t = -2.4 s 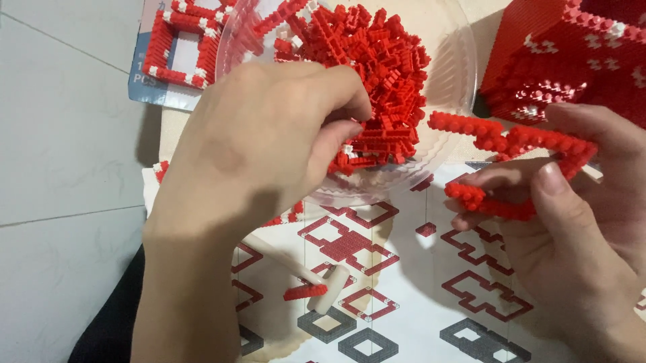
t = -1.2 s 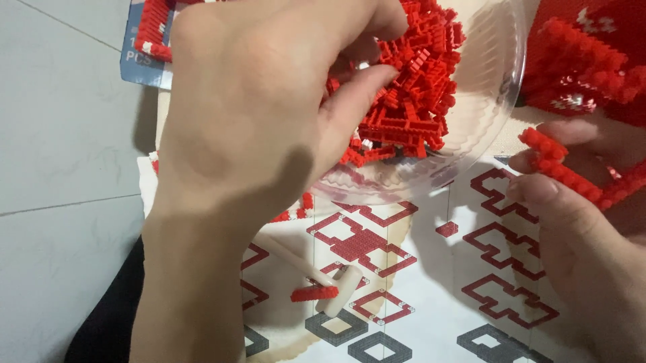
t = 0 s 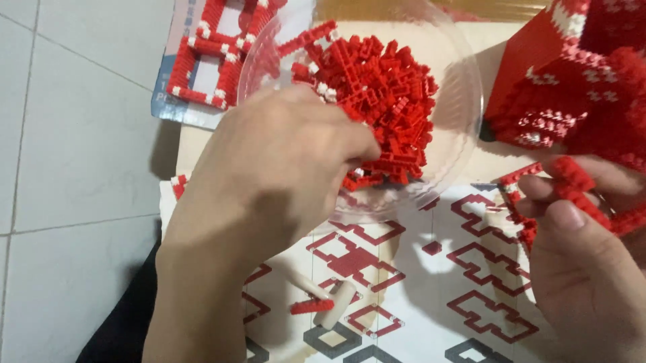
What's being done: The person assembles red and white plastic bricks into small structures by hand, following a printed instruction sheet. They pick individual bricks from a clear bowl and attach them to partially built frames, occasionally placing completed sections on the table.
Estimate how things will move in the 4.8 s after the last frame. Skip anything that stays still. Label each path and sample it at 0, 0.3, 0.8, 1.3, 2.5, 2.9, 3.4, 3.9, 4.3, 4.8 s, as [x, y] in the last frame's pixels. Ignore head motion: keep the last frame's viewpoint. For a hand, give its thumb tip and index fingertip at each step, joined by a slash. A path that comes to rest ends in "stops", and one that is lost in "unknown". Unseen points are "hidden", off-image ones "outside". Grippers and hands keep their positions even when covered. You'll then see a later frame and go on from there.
partly built red brick frame: [601, 202] [610, 199] [613, 145] [617, 67] [605, 71] [599, 74] [592, 81] [593, 82] [611, 110] outside
small red brick: hidden hidden hidden hidden hidden hidden hidden hidden [425, 169] [518, 169]
left hand: [323, 146]/[354, 163] [285, 155]/[375, 144] [335, 161]/[337, 188] [344, 162]/[373, 171] [343, 164]/[347, 171] [342, 153]/[341, 174] [330, 160]/[332, 164] [337, 154]/[354, 175] [415, 160]/[438, 157] [510, 186]/[532, 133]
right hand: [564, 204]/[592, 157] [580, 208]/[587, 166] [596, 146]/[618, 102] [515, 112]/outside [504, 120]/outside [497, 123]/outside [489, 132]/outside [489, 134]/outside [495, 167]/outside [515, 204]/outside

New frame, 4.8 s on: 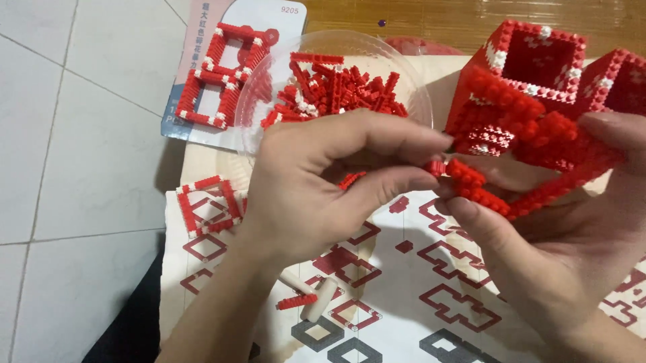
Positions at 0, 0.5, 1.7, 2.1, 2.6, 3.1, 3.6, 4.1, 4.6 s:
partly built red brick frame: [530, 146] [539, 138] [553, 111] [575, 144] [565, 153] [564, 156] [571, 155] [565, 153] [532, 163]
small red brick: [435, 167] [449, 167] [392, 88] [452, 157] [471, 166] [470, 173] [473, 170] [472, 170] [444, 171]
left hand: [432, 181]/[440, 141] [446, 181]/[452, 150] [359, 140]/[358, 116] [442, 166]/[449, 144] [454, 180]/[459, 160] [453, 184]/[459, 169] [455, 182]/[461, 169] [457, 184]/[455, 174] [437, 190]/[433, 136]
right hand: [452, 200]/[585, 123] [463, 195]/[576, 113] [541, 138]/[542, 99] [491, 179]/[503, 142] [487, 192]/[498, 168] [484, 195]/[490, 174] [488, 195]/[501, 172] [483, 194]/[494, 177] [478, 173]/[480, 177]

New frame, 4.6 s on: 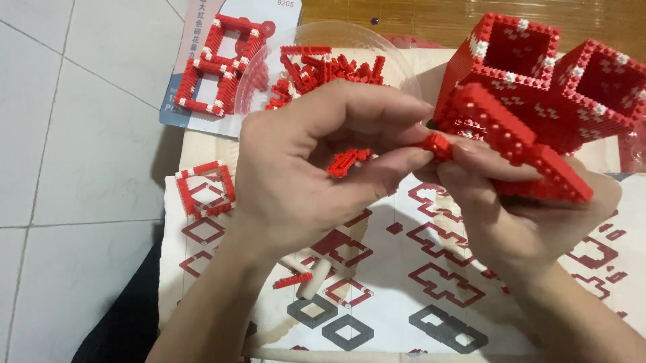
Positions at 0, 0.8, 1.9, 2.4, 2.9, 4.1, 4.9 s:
partly built red brick frame: [515, 151] [533, 173] [421, 209] stops
clear plastic bowl of bricks: [328, 96] [328, 96] [311, 23] [340, 91] stops
left hand: [424, 160]/[420, 109] [437, 164]/[460, 158] [225, 51]/[230, 25] [259, 116]/[230, 84] [139, 182]/[202, 185] unknown
right hand: [463, 154]/[465, 158] [525, 169]/[571, 128] [399, 263]/[417, 181] [413, 256]/[418, 187] outside/[587, 197] unknown

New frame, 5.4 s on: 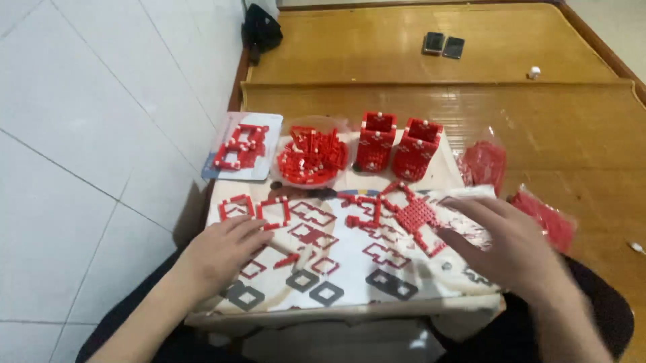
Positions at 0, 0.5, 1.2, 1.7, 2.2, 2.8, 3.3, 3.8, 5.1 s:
partly built red brick frame: [364, 212] [364, 212] [364, 212] [359, 209] [359, 224] [358, 225] [357, 227] [358, 228] [355, 190]
small white mallet: [286, 249] [297, 249] [291, 195] [315, 193] [330, 209] [334, 238] [326, 217] [328, 212] [330, 225]
left hand: [243, 252]/[270, 233] [270, 252]/[282, 241] [269, 218]/[278, 205] [296, 218]/[309, 193] [292, 230]/[323, 203] [296, 254]/[329, 234] [303, 230]/[325, 214] [293, 230]/[320, 208] [323, 174]/[329, 190]
right hand: [441, 235]/[440, 207] [349, 186]/[349, 156] [348, 183]/[345, 160] [360, 233]/[355, 197] [357, 242]/[356, 227] [358, 242]/[362, 230] [361, 246]/[363, 232] [362, 245]/[358, 233] [366, 212]/[362, 159]

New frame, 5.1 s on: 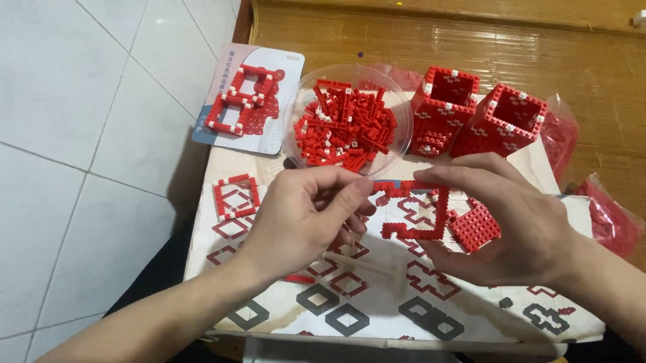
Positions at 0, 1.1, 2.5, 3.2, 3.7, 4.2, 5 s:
partly built red brick frame: [414, 210] [421, 239] [437, 274] [438, 267] [432, 264] [409, 237] [405, 238]
left hand: [371, 187]/[374, 206] [387, 221]/[391, 209] [396, 253]/[399, 239] [427, 274]/[428, 260] [432, 286]/[437, 284] [387, 255]/[381, 181] [250, 255]/[265, 241]
right hand: [422, 237]/[437, 167] [421, 274]/[444, 210] [472, 349]/[536, 288] [487, 362]/[466, 315] [463, 343]/[449, 301] [440, 232]/[443, 216] [427, 271]/[406, 208]

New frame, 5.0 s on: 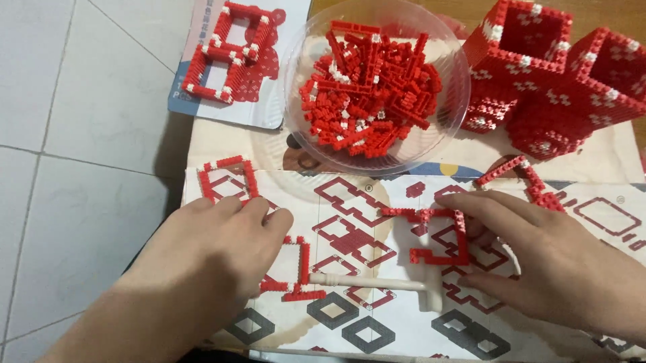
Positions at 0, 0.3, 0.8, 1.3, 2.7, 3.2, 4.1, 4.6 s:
partly built red brick frame: [438, 235] [440, 227] [447, 226] [443, 228] [433, 223] [432, 223] [424, 222] [422, 219]
short red brick strip: [304, 295] [304, 295] hidden hidden hidden hidden [330, 249] [318, 229]
left hand: [248, 256]/[266, 239] [244, 275]/[242, 275] [310, 264]/[290, 287] [319, 308]/[296, 314] [309, 302]/[284, 314] [348, 309]/[322, 307] [289, 249]/[297, 252] [314, 160]/[298, 184]
right hand: [465, 275]/[443, 199] [473, 276]/[469, 187] [474, 272]/[487, 178] [471, 289]/[495, 176] [454, 265]/[457, 203] [449, 265]/[447, 207] [439, 264]/[430, 219] [435, 267]/[428, 226]

